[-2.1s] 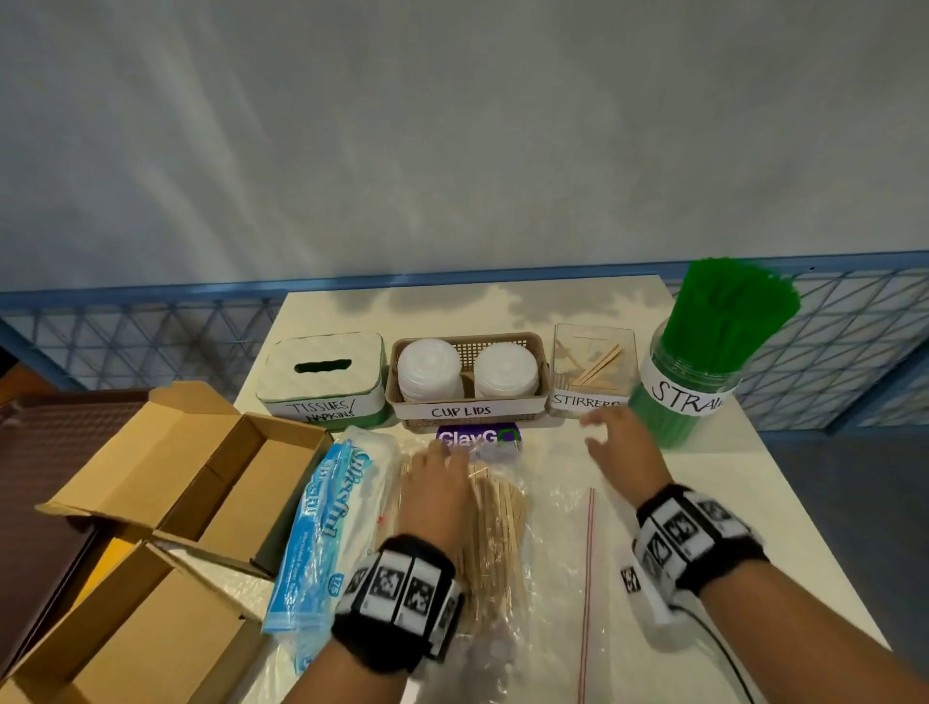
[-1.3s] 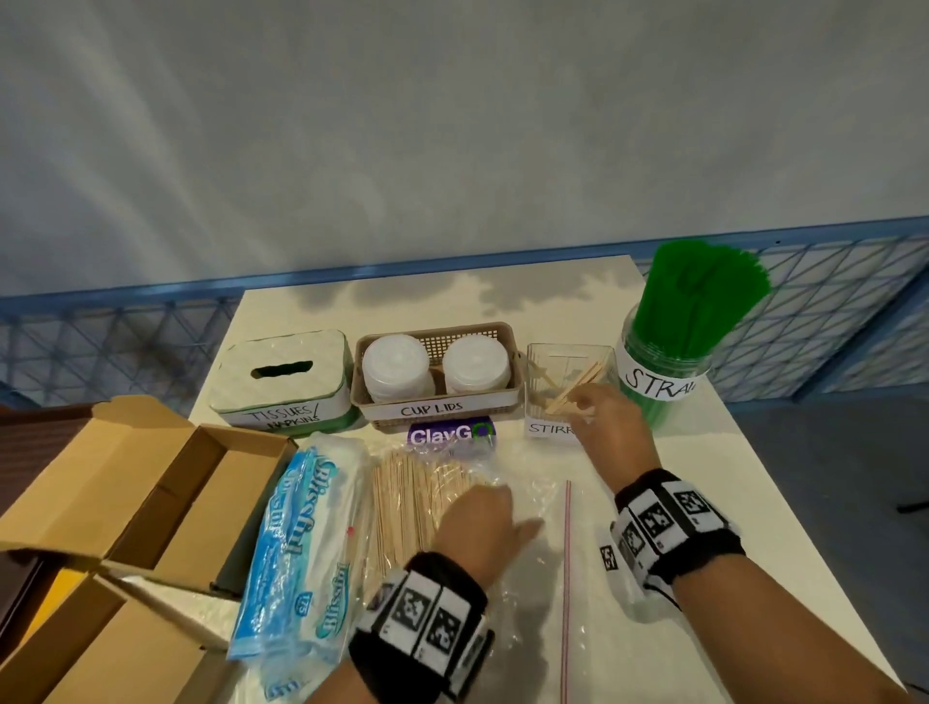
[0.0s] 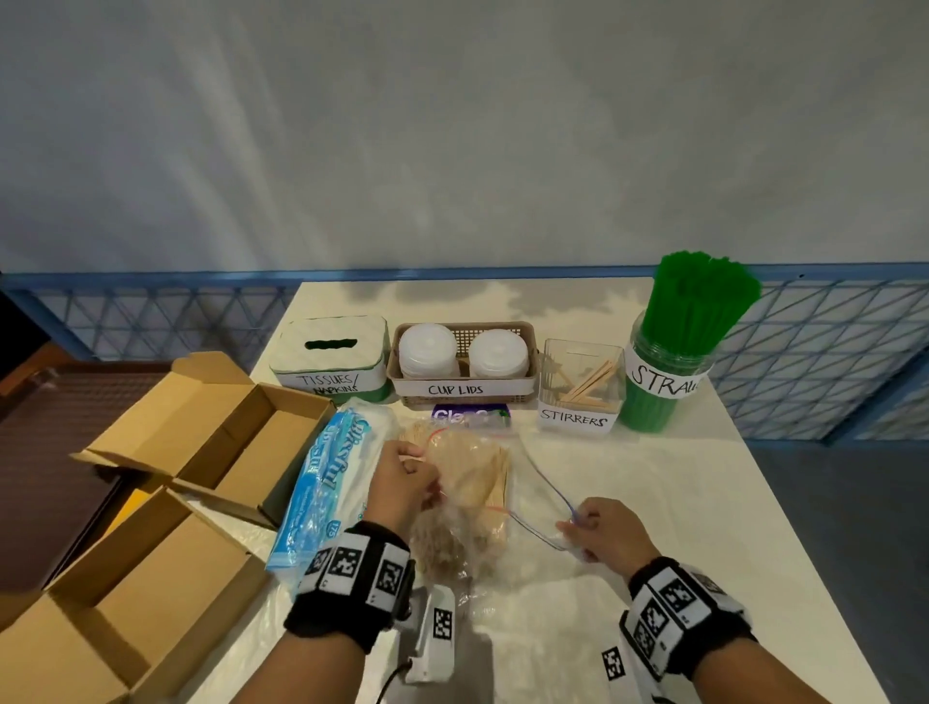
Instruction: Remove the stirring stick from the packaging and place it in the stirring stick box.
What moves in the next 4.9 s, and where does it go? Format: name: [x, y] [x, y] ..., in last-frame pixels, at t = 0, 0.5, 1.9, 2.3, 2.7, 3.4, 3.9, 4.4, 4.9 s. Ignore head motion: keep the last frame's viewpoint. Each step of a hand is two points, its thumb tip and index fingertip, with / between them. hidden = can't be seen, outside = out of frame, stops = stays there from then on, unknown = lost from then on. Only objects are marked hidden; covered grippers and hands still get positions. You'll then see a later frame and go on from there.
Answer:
clear zip bag: [479, 508] [469, 489] [467, 485] [482, 490] [486, 497] [473, 528] [520, 513] stops
bundle of wooden stirrers: hidden [483, 502] [478, 505] [493, 496] [488, 492] [507, 462] [592, 355] [583, 378] [633, 311]
left hand: [429, 471]/[424, 457] [448, 476]/[448, 471] [459, 475]/[451, 449] [467, 441]/[448, 446] [458, 435]/[451, 404] [440, 439]/[456, 422] [508, 370]/[539, 397] [562, 381]/[597, 397] [547, 312]/[555, 316]
right hand: [554, 526]/[580, 528] [477, 500]/[490, 482] [458, 512]/[460, 495] [471, 512]/[469, 491] [465, 516]/[457, 488] [479, 449]/[481, 457] [561, 336]/[558, 344] [548, 379]/[556, 356] [608, 295]/[613, 294]

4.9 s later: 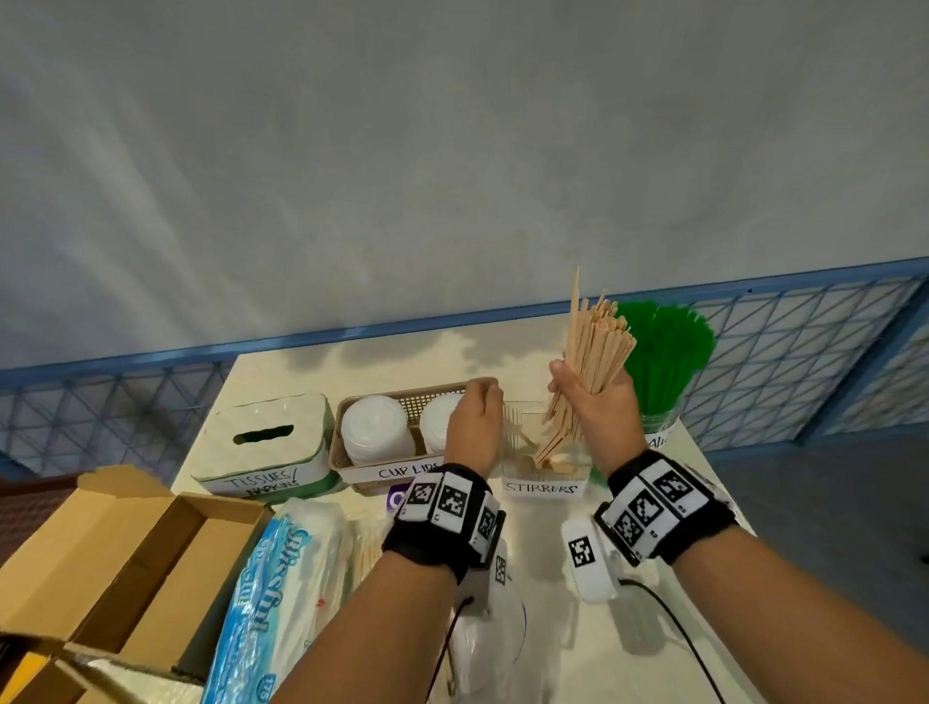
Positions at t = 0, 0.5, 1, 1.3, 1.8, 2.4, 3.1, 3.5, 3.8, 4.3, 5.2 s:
bundle of wooden stirrers: [585, 377] [546, 399] [534, 415] [530, 420] stops
few loose wooden stirrers: [552, 457] [552, 457] [552, 457] [552, 457] hidden hidden hidden hidden hidden [554, 420] hidden
left hand: [493, 384]/[504, 384] [557, 371]/[543, 357] [558, 418]/[533, 393] [548, 419]/[529, 380] [531, 421]/[539, 399] [527, 416]/[535, 397] [528, 407]/[525, 394] [521, 415]/[502, 370] [522, 411]/[511, 389] [515, 408]/[513, 389] [516, 405]/[531, 380]
right hand: [555, 363]/[561, 359] [544, 411]/[540, 403] [530, 423]/[513, 428] [519, 435]/[515, 446] [551, 439]/[549, 440] [544, 448]/[545, 440] [539, 427]/[530, 409] [549, 421]/[554, 391] [548, 427]/[559, 413] [542, 427]/[569, 412] [532, 448]/[531, 442]

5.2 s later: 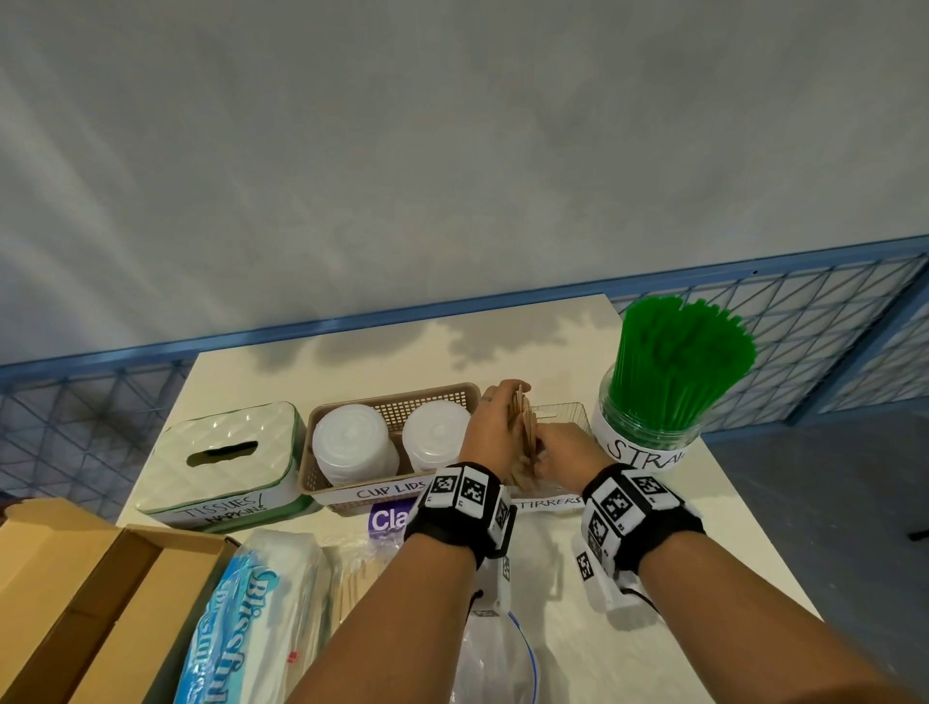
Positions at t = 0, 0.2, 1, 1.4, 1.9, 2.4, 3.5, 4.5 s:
clear zip bag: [493, 650] [493, 650] [493, 650] [493, 650] [434, 651] [423, 643] [426, 654] [416, 680]
bundle of wooden stirrers: [524, 435] [525, 441] [533, 452] [517, 455] stops
bundle of wooden stirrers: hidden hidden hidden hidden hidden [412, 639] [430, 651] [456, 611]
left hand: [513, 414]/[529, 384] [514, 400]/[527, 392] [526, 392]/[518, 361] [472, 399]/[469, 379] [424, 642]/[363, 606] [368, 632]/[357, 622] [371, 566]/[385, 553] [385, 585]/[391, 557]
right hand: [531, 462]/[529, 453] [539, 441]/[540, 447] [547, 440]/[545, 444] [540, 437]/[531, 417] [433, 669]/[437, 630] [386, 667]/[421, 639] [390, 700]/[398, 619] [430, 563]/[431, 569]

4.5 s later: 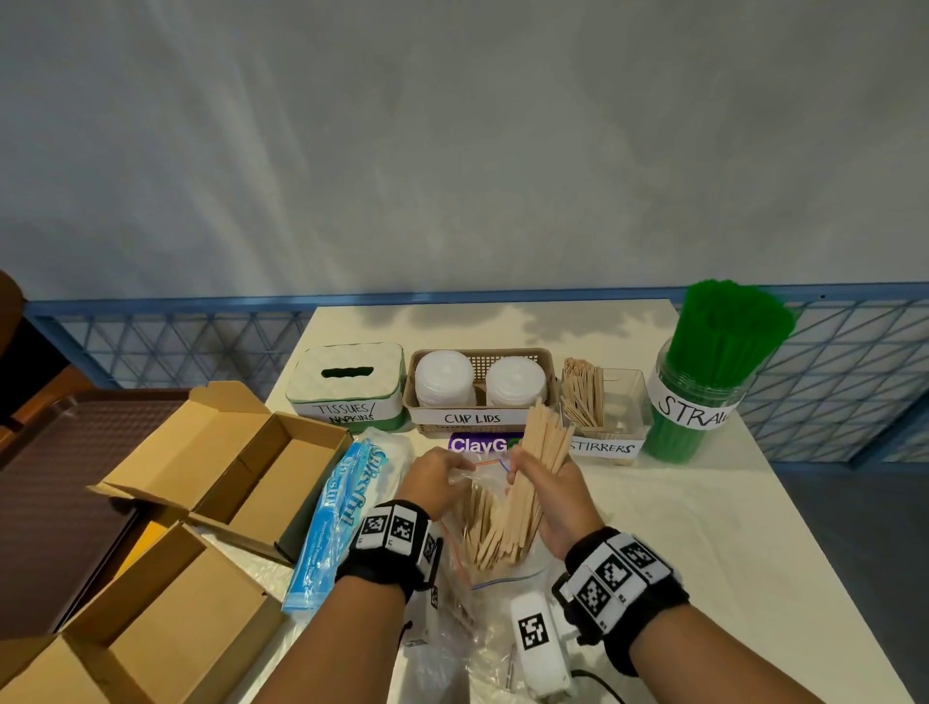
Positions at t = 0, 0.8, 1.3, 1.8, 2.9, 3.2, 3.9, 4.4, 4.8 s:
clear zip bag: [479, 559] [524, 545] stops
bundle of wooden stirrers: [582, 396] hidden hidden hidden [583, 377] [590, 383] [582, 377] stops
bundle of wooden stirrers: [528, 486] [595, 391] [544, 391] [593, 380] [630, 368] [625, 372] [611, 378] [617, 378] [603, 381]
left hand: [467, 477]/[471, 461] [500, 415]/[536, 456] [514, 423]/[556, 443] [539, 380]/[578, 420] [591, 405]/[593, 401] [595, 390]/[594, 386] [582, 400]/[579, 406] [585, 384]/[562, 347] [588, 365]/[583, 350]
right hand: [512, 451]/[512, 454] [585, 346]/[597, 357] [516, 362]/[533, 351] [563, 356]/[569, 360] [602, 355]/[616, 353] [603, 361]/[619, 357] [591, 368]/[609, 367] [602, 368]/[617, 366] [590, 375]/[606, 372]

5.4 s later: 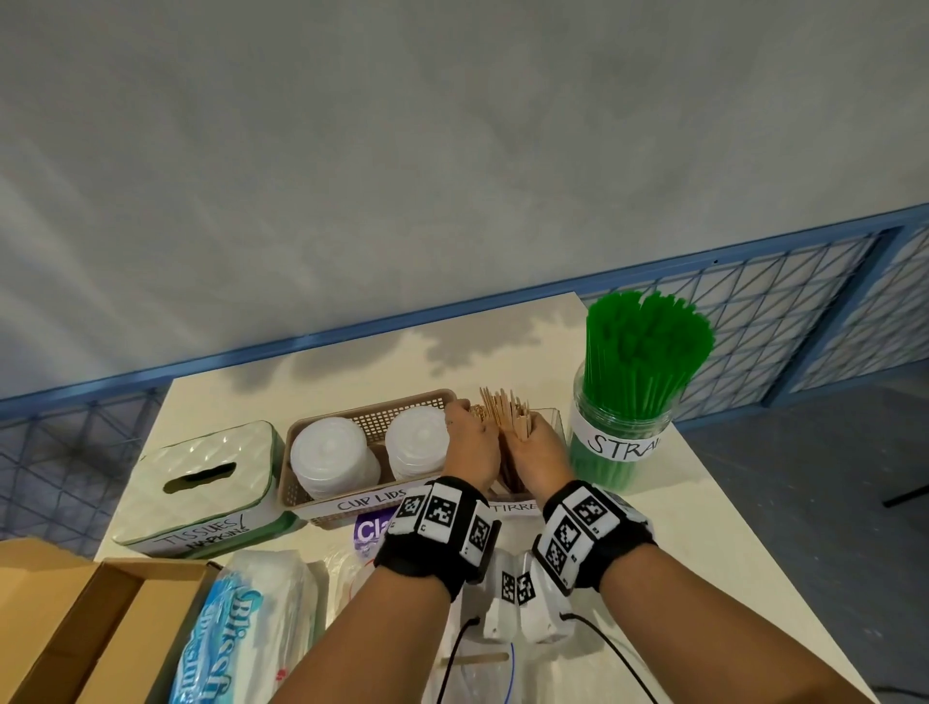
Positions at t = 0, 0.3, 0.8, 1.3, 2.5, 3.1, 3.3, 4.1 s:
bundle of wooden stirrers: [507, 433] [511, 445] [516, 451] [503, 447] [523, 440] [510, 441] [515, 439] [529, 444]
left hand: [483, 423]/[465, 400] [497, 403]/[488, 372] [507, 436]/[506, 384] [515, 446]/[483, 373] [482, 439]/[486, 438] [490, 423]/[487, 418] [493, 425]/[496, 421] [418, 467]/[399, 445]
right hand: [501, 423]/[505, 431] [520, 436]/[529, 400] [518, 437]/[522, 388] [520, 440]/[513, 391] [501, 466]/[499, 439] [512, 434]/[517, 431] [521, 449]/[520, 451] [465, 524]/[472, 541]

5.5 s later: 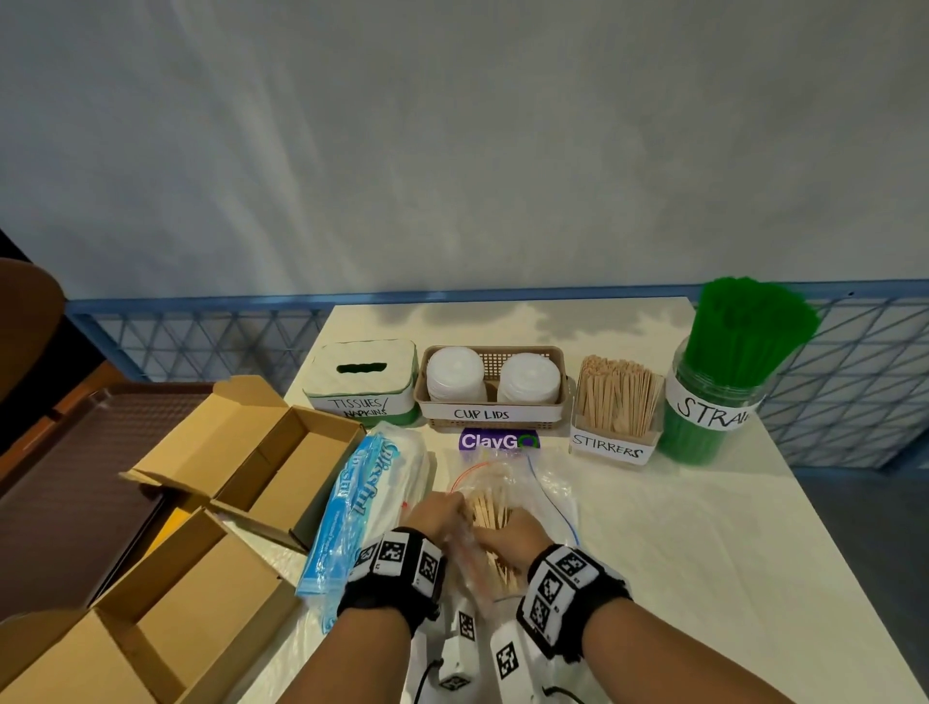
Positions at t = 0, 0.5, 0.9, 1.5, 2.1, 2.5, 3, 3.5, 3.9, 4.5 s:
clear zip bag: [501, 530] [503, 531] [507, 529] [503, 535] [483, 562] [529, 565] stops
bundle of wooden stirrers: [495, 537] [502, 539] [497, 534] [491, 531] [518, 485] [595, 409] [620, 425] [701, 341] [662, 356] [648, 363]
left hand: [455, 521]/[458, 512] [482, 479]/[466, 489] [473, 458]/[469, 415] [451, 453]/[454, 449] [435, 480]/[452, 486] [511, 394]/[533, 422] [603, 419]/[642, 478] [591, 380]/[592, 389] [633, 426]/[604, 338] [638, 413]/[628, 354]
right hand: [465, 537]/[476, 532] [475, 538]/[474, 518] [477, 546]/[459, 511] [463, 536]/[457, 519] [509, 430]/[504, 453] [586, 348]/[589, 349] [570, 392]/[587, 380] [652, 333]/[663, 330] [629, 350]/[635, 342] [614, 365]/[619, 366]

